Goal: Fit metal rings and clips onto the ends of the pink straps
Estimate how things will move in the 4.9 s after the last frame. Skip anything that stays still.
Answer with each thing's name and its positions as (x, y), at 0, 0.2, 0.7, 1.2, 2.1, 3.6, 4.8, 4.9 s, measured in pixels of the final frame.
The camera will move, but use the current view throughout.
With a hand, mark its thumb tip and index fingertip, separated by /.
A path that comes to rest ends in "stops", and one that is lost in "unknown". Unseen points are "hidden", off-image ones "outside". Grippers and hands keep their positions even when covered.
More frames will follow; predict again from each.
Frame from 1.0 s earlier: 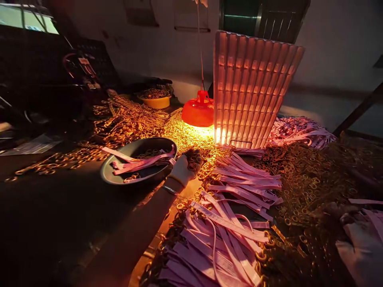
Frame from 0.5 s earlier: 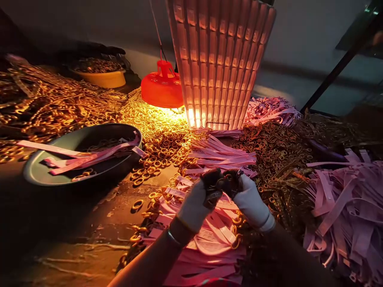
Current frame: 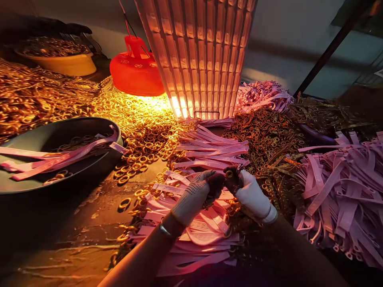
bunch of metal rings: (212, 191) (215, 197) (215, 214) hidden hidden (203, 212) (219, 189) (219, 187)
pink strap: hidden hidden hidden (207, 174) (198, 169) (201, 174) hidden hidden
long metal clip: hidden hidden hidden hidden hidden (252, 186) (225, 204) (226, 203)
left hand: (223, 176)/(219, 184) (225, 180)/(223, 192) (234, 200)/(227, 205) (234, 175)/(233, 174) (231, 183)/(226, 187) (226, 188)/(225, 191) (222, 168)/(224, 170) (223, 167)/(224, 170)
right hand: (227, 182)/(224, 175) (234, 186)/(227, 180) (239, 210)/(240, 207) (250, 178)/(246, 176) (245, 195)/(236, 186) (260, 187)/(258, 187) (224, 203)/(221, 199) (226, 196)/(220, 194)

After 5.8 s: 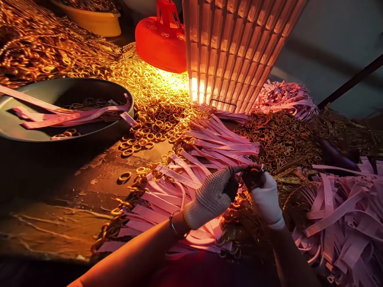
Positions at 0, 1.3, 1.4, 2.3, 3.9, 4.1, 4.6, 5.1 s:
pink strap: hidden hidden hidden (220, 154) (213, 166) (213, 165) (212, 169) (201, 188)
long metal clip: (244, 187) (237, 202) (237, 200) (255, 190) (230, 187) (236, 185) (240, 193) (227, 219)
left hand: (238, 185)/(244, 174) (237, 194)/(232, 201) (240, 193)/(232, 200) (251, 172)/(249, 174) (230, 203)/(222, 206) (234, 191)/(227, 200) (232, 200)/(228, 209) (172, 166)/(172, 163)
right hand: (244, 175)/(244, 171) (242, 206)/(240, 193) (241, 209)/(243, 201) (258, 204)/(253, 199) (234, 194)/(230, 191) (241, 198)/(235, 188) (238, 207)/(236, 204) (242, 227)/(238, 225)

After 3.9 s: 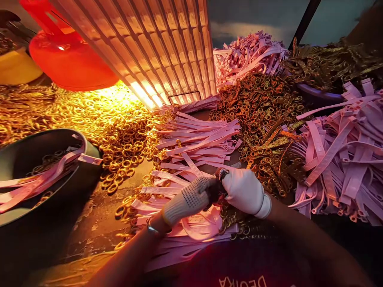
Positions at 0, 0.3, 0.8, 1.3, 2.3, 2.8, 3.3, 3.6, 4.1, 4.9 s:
bunch of metal rings: hidden hidden hidden hidden (198, 213) (203, 219) (212, 215) (215, 184) hidden hidden
pink strap: (191, 165) (191, 165) (194, 168) (190, 191) hidden hidden hidden hidden hidden hidden
long metal clip: (219, 177) (225, 172) (233, 176) (228, 205) hidden hidden hidden hidden hidden hidden
long metal clip: hidden hidden hidden hidden (235, 188) (226, 200) (229, 194) (235, 175) (242, 171) (215, 185)
left hand: (222, 192)/(215, 198) (221, 180)/(218, 191) (224, 188)/(224, 198) (149, 185)/(150, 181) (209, 188)/(221, 183) (227, 195)/(228, 193) (226, 195)/(221, 200) (230, 164)/(227, 173) unknown
right hand: (225, 182)/(221, 180) (233, 182)/(225, 175) (235, 190)/(234, 188) (244, 207)/(241, 206) (246, 181)/(230, 168) (229, 201)/(210, 191) (235, 199)/(237, 200) (237, 179)/(230, 175) (249, 181)/(238, 173) (230, 193)/(226, 192)

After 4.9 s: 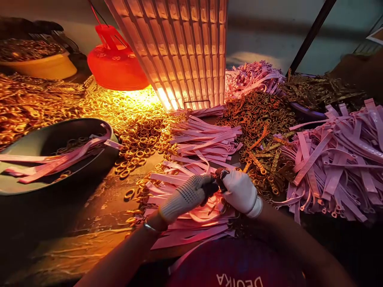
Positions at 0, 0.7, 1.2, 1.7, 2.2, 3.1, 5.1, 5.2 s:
long metal clip: (217, 176) (228, 179) hidden hidden hidden hidden hidden hidden
long metal clip: hidden hidden hidden (258, 160) (224, 206) (228, 202) hidden hidden
left hand: (216, 185)/(214, 192) (195, 177)/(197, 182) (195, 205)/(198, 205) (201, 226)/(216, 213) (209, 216)/(209, 218) (226, 203)/(220, 211) (202, 208)/(218, 192) (206, 207)/(216, 199)
right hand: (229, 184)/(226, 183) (233, 185)/(231, 185) (248, 155)/(252, 153) (261, 161)/(254, 155) (237, 206)/(223, 196) (233, 206)/(227, 196) unknown

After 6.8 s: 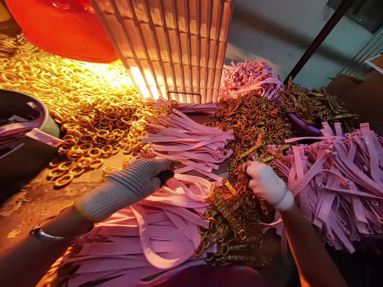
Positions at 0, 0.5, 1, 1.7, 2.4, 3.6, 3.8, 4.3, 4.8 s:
bunch of metal rings: hidden (187, 199) hidden hidden hidden hidden (190, 188) hidden hidden
pink strap: hidden hidden hidden hidden (197, 170) (181, 167) (184, 167) (177, 164) (180, 171)
long metal clip: hidden (241, 160) (217, 183) (225, 183) (220, 175) (224, 184) (208, 184) stops
left hand: (169, 174)/(179, 170) (202, 177)/(205, 177) (209, 185)/(211, 163) (225, 183)/(219, 188) (209, 166)/(208, 167) (213, 173)/(212, 174) (202, 174)/(198, 182) (204, 173)/(198, 184) (205, 182)/(201, 189)
right hand: (246, 176)/(242, 178) (244, 165)/(234, 156) (225, 192)/(216, 183) (234, 191)/(227, 180) (231, 181)/(226, 181) (235, 201)/(223, 185) (222, 198)/(211, 191) (222, 195)/(216, 194) (222, 194)/(216, 194)

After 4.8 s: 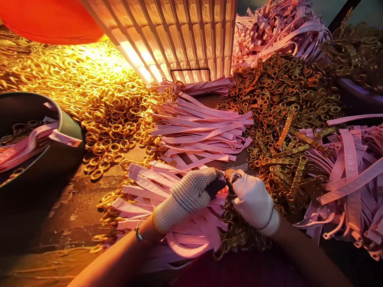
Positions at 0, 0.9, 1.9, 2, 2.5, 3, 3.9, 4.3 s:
bunch of metal rings: hidden hidden (198, 190) (200, 193) (211, 203) hidden hidden (199, 193)
long metal clip: hidden hidden (270, 166) (272, 166) (228, 193) (234, 195) (236, 173) (218, 176)
left hand: (222, 179)/(218, 186) (213, 185)/(224, 185) (205, 169)/(213, 163) (210, 178)/(218, 170) (225, 174)/(229, 179) (234, 184)/(231, 190) (220, 162)/(224, 158) (218, 170)/(213, 184)
right hand: (242, 190)/(235, 188) (236, 183)/(235, 188) (284, 166)/(275, 160) (280, 165)/(276, 157) (229, 196)/(218, 181) (242, 195)/(232, 177) (250, 190)/(236, 174) (229, 184)/(225, 185)

